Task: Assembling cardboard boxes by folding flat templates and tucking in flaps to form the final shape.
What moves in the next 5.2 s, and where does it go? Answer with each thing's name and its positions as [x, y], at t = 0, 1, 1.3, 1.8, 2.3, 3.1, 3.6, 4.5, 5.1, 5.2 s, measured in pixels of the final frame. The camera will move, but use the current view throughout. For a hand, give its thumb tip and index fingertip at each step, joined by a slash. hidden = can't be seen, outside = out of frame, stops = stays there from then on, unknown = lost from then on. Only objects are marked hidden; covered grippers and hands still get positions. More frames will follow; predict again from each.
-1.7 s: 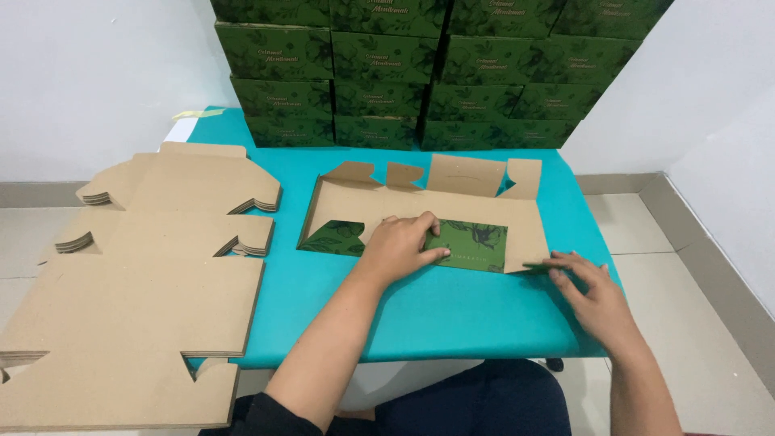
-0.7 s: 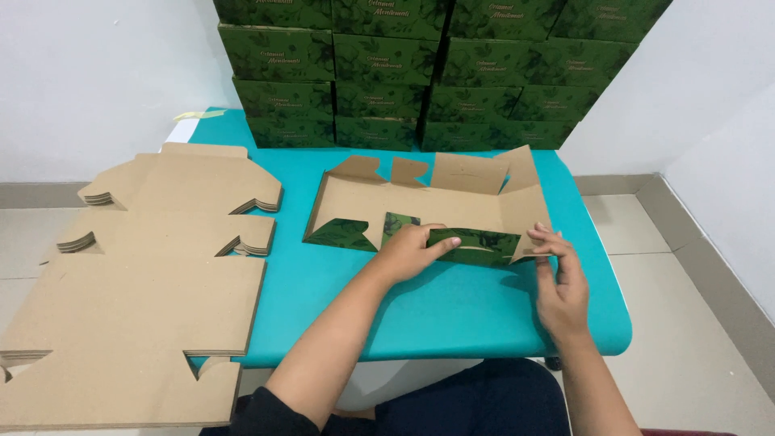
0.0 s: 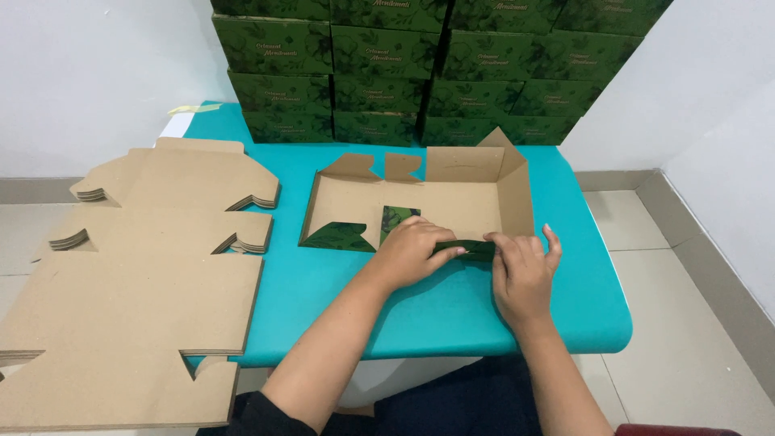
green and brown cardboard box: [434, 203] [442, 204] [448, 201] [447, 198] [446, 199] [455, 197] [454, 196] [461, 245] [493, 207] [491, 206]
left hand: [460, 249]/[457, 249] [435, 217]/[446, 198] [477, 262]/[474, 248] [429, 234]/[403, 213] [418, 226]/[416, 223] [466, 226]/[452, 234] [470, 231]/[467, 234] [404, 198]/[413, 209] [461, 262]/[460, 218] [453, 257]/[452, 244]
right hand: [499, 246]/[485, 235] [496, 236]/[490, 223] [506, 233]/[500, 220] [505, 233]/[500, 223] [504, 234]/[499, 224] [488, 244]/[483, 238] [519, 252]/[497, 235] [518, 256]/[508, 245] [514, 245]/[512, 240] [514, 247]/[520, 228]

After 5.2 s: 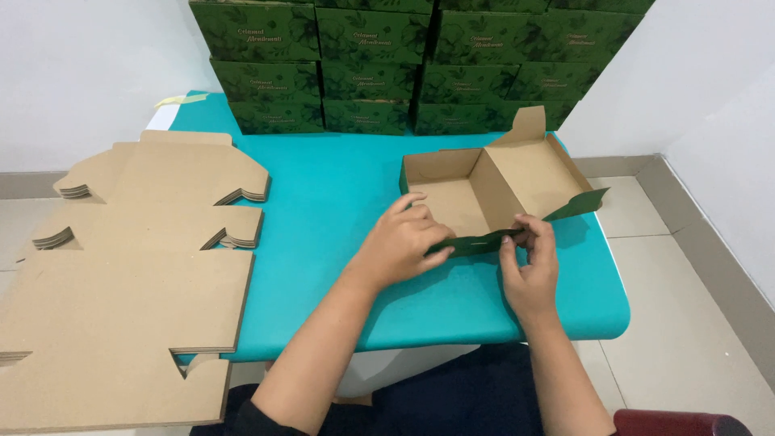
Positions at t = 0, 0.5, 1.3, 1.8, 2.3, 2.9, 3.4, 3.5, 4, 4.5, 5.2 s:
green and brown cardboard box: [487, 197] [486, 190] [488, 194] [486, 193] [485, 195] [477, 196] [436, 180] [434, 171] [431, 176] [438, 187] [433, 193]
left hand: [449, 250]/[448, 237] [435, 234]/[434, 223] [446, 242]/[445, 234] [447, 230]/[436, 227] [451, 232]/[444, 230] [390, 176]/[394, 167] [383, 166]/[383, 154] [389, 172]/[384, 159] [392, 179]/[373, 149] [387, 174]/[386, 150] [376, 175]/[375, 166]
right hand: [511, 239]/[516, 220] [521, 231]/[519, 229] [486, 239]/[470, 224] [487, 242]/[470, 217] [487, 243]/[470, 217] [477, 243]/[469, 231] [470, 188]/[476, 198] [469, 175]/[463, 176] [504, 149]/[481, 137] [484, 166]/[480, 155] [473, 167]/[471, 164]

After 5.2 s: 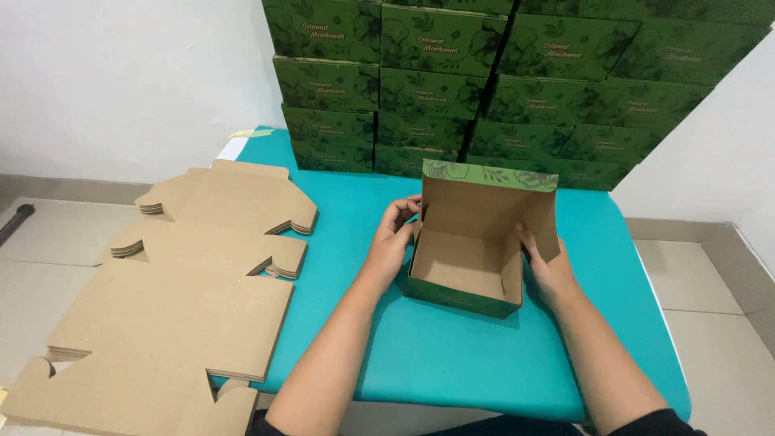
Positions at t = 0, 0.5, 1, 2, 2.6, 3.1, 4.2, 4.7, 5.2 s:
green and brown cardboard box: [475, 245] [477, 245] [475, 240] [475, 244] [477, 244] [477, 253] [468, 278] [477, 264] [477, 261]
left hand: [420, 222]/[420, 213] [418, 226]/[420, 210] [419, 225]/[421, 207] [421, 224]/[423, 210] [420, 225]/[426, 210] [418, 224]/[421, 201] [421, 238]/[426, 209] [423, 231]/[427, 216] [422, 228]/[426, 214]
right hand: [519, 224]/[517, 219] [502, 212]/[516, 201] [546, 237]/[545, 221] [538, 235]/[540, 236] [537, 238]/[537, 233] [528, 246]/[530, 236] [430, 286]/[451, 275] [426, 248]/[437, 273] [435, 244]/[444, 273]

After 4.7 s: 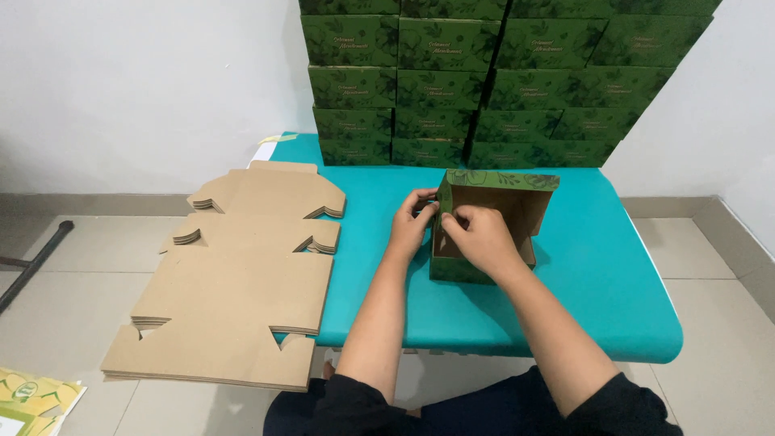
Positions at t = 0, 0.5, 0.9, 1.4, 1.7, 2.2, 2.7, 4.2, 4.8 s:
right hand: [444, 215]/[454, 237] [451, 211]/[460, 236] [452, 212]/[462, 237] [454, 216]/[469, 240] [459, 214]/[472, 239] [457, 213]/[466, 236] [456, 213]/[465, 236] [432, 221]/[453, 238] [571, 238]/[585, 208]

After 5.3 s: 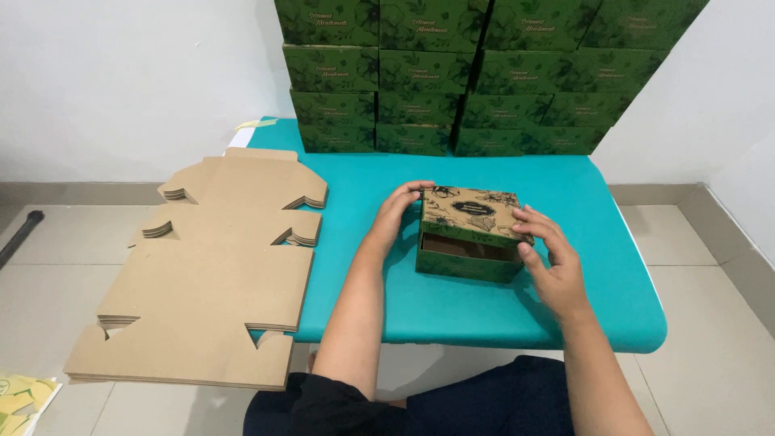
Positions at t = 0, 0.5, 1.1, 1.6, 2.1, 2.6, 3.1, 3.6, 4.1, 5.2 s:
green and brown cardboard box: [470, 230] [471, 229] [474, 223] [399, 143] outside outside hidden hidden hidden hidden
flat cardboard box template: [214, 264] [214, 264] [214, 264] [214, 264] [214, 264] [214, 264] [214, 264] [214, 264] [211, 257] [465, 259]
left hand: [416, 196]/[434, 182] [439, 213]/[430, 174] [482, 278]/[423, 235] [415, 248]/[333, 183] outside outside [195, 274]/[178, 225] [110, 372]/[103, 346] [105, 392]/[94, 356] [393, 335]/[397, 330]
right hand: [521, 241]/[512, 228] [517, 251]/[503, 245] [519, 246]/[530, 238] [477, 196]/[482, 150] outside outside [300, 264]/[288, 232] [271, 384]/[260, 349] [245, 370]/[242, 342] [551, 356]/[555, 327]

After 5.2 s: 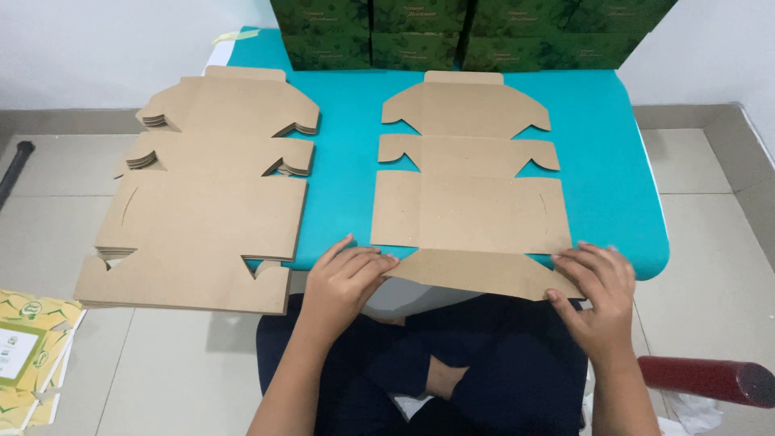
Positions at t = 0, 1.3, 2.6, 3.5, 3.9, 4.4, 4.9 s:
flat cardboard box template: [467, 191] [465, 171] [469, 207] [470, 169] stops
left hand: [389, 270]/[393, 264] [453, 294]/[443, 223] [425, 290]/[438, 255] [480, 268]/[460, 214] [477, 276]/[460, 216] [461, 251]/[445, 204] [401, 200]/[388, 207]
right hand: [548, 289]/[555, 261] [452, 266]/[458, 231] [496, 290]/[482, 263] [481, 177]/[481, 160] [502, 248]/[506, 225] [507, 232]/[497, 211] [511, 230]/[500, 212]

